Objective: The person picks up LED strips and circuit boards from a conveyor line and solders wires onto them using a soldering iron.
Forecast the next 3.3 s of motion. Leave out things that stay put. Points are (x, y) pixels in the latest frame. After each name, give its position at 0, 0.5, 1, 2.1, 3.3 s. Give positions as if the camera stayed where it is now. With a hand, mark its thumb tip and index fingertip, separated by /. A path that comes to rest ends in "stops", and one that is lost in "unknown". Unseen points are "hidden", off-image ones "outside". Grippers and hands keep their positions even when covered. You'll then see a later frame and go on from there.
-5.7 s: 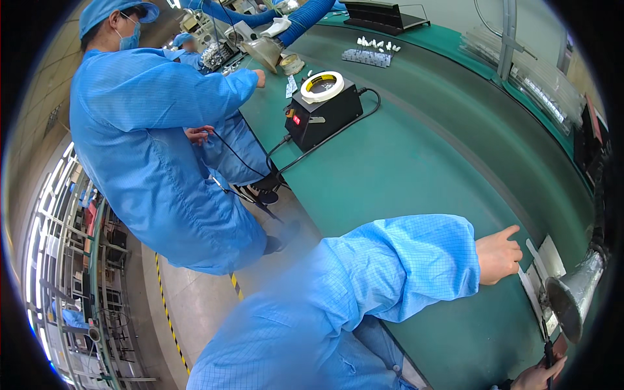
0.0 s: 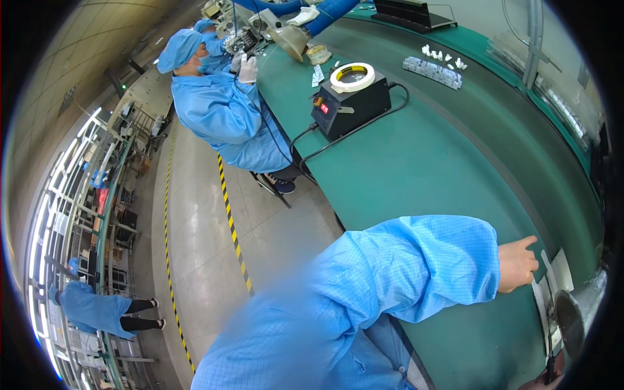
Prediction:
left hand: (515, 279)/(517, 281) (514, 281)/(518, 282) (513, 277)/(519, 278) (525, 310)/(538, 314) unknown

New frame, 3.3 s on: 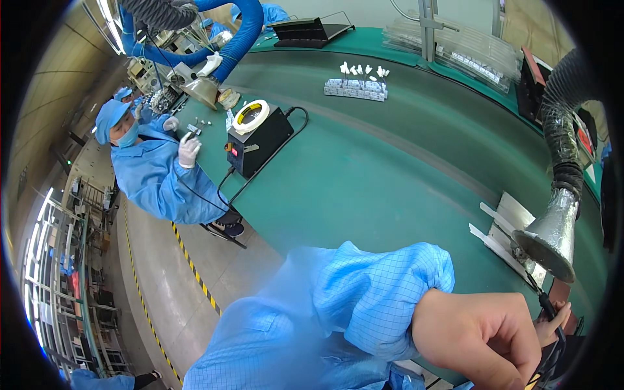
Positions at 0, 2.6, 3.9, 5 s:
black soldering iron: (549, 308) hidden (529, 324) (549, 313)
batch of wired LED strips: (356, 90) (356, 90) (396, 80) (462, 313)
left hand: outside (331, 235)/(327, 237) (421, 100)/(395, 82) (443, 319)/(483, 313)

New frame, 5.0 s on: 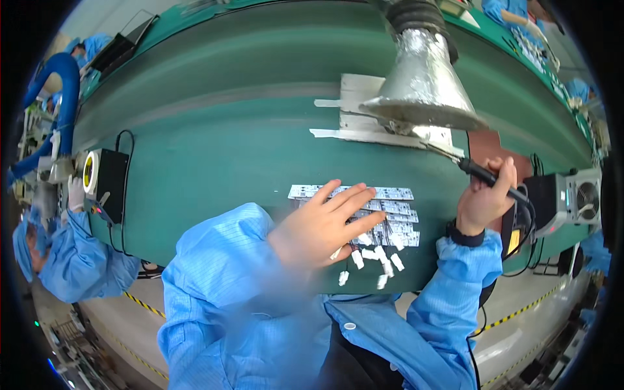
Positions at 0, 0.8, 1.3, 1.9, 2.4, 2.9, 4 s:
black soldering iron: (483, 175) (481, 178) (433, 218) (404, 221) (405, 220) (407, 220) (434, 200)
white LED strip with wires: (351, 192) (359, 195) (356, 169) stops
left hand: (348, 242)/(387, 215) (329, 207)/(332, 191) (332, 192)/(336, 167) (332, 196)/(338, 170) (332, 196)/(339, 169) (332, 195)/(338, 169) (330, 196)/(334, 172)
right hand: (513, 163)/(496, 165) (513, 167)/(494, 171) (475, 227)/(455, 222) (434, 223)/(427, 221) (432, 221)/(425, 221) (439, 220)/(429, 221) (460, 190)/(449, 203)

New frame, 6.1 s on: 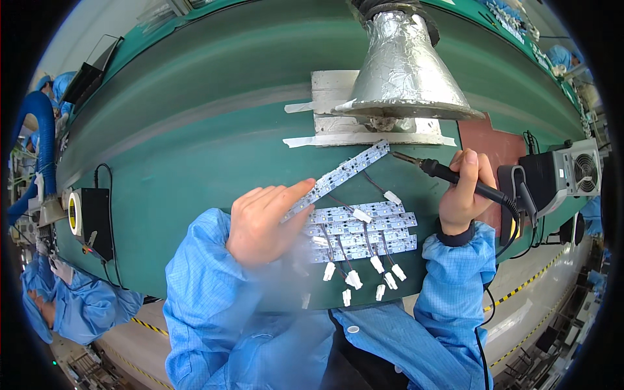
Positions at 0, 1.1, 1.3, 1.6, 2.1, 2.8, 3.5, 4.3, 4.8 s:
black soldering iron: (447, 174) (468, 169) (466, 170) (460, 170) (471, 177) (395, 235) (392, 233) (393, 232) (425, 203)
white LED strip with wires: (335, 177) (305, 175) (242, 137) (253, 140) stops
white LED strip with wires: (344, 213) (344, 213) (344, 213) (344, 213) (342, 194) (341, 180) stops
left hand: (305, 209)/(309, 183) (270, 195)/(269, 173) (228, 171)/(222, 153) (286, 216)/(280, 187) (312, 223)/(312, 197) (315, 213)/(321, 181) (314, 213)/(321, 182) (314, 213)/(321, 183) (311, 212)/(316, 181)
right hand: (469, 154)/(455, 166) (496, 151)/(483, 167) (494, 149)/(478, 168) (488, 149)/(471, 168) (502, 163)/(486, 180) (417, 233)/(415, 232) (418, 229)/(413, 230) (414, 228)/(414, 229) (457, 189)/(445, 205)

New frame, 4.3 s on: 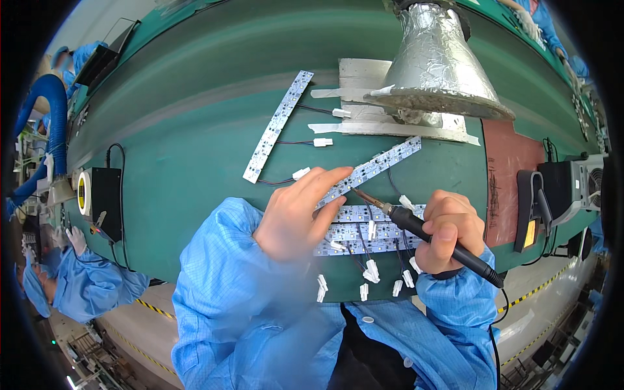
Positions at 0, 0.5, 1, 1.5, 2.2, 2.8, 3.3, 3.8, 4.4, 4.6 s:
black soldering iron: (419, 226) (450, 199) (448, 197) (449, 197) (472, 179) (473, 174) (472, 175) (488, 176) (484, 174) (485, 172)
white LED strip with wires: (366, 171) (364, 170) (364, 170) (364, 170) (364, 170) (365, 169) (341, 160) (314, 152) (277, 124) (277, 124)
right hand: (442, 224)/(439, 225) (483, 188)/(469, 203) (478, 184)/(466, 201) (478, 184)/(466, 201) (498, 159)/(485, 178) (496, 155)/(481, 165) (495, 154)/(481, 167) (517, 161)/(503, 173) (511, 157)/(497, 168) (508, 159)/(498, 154)

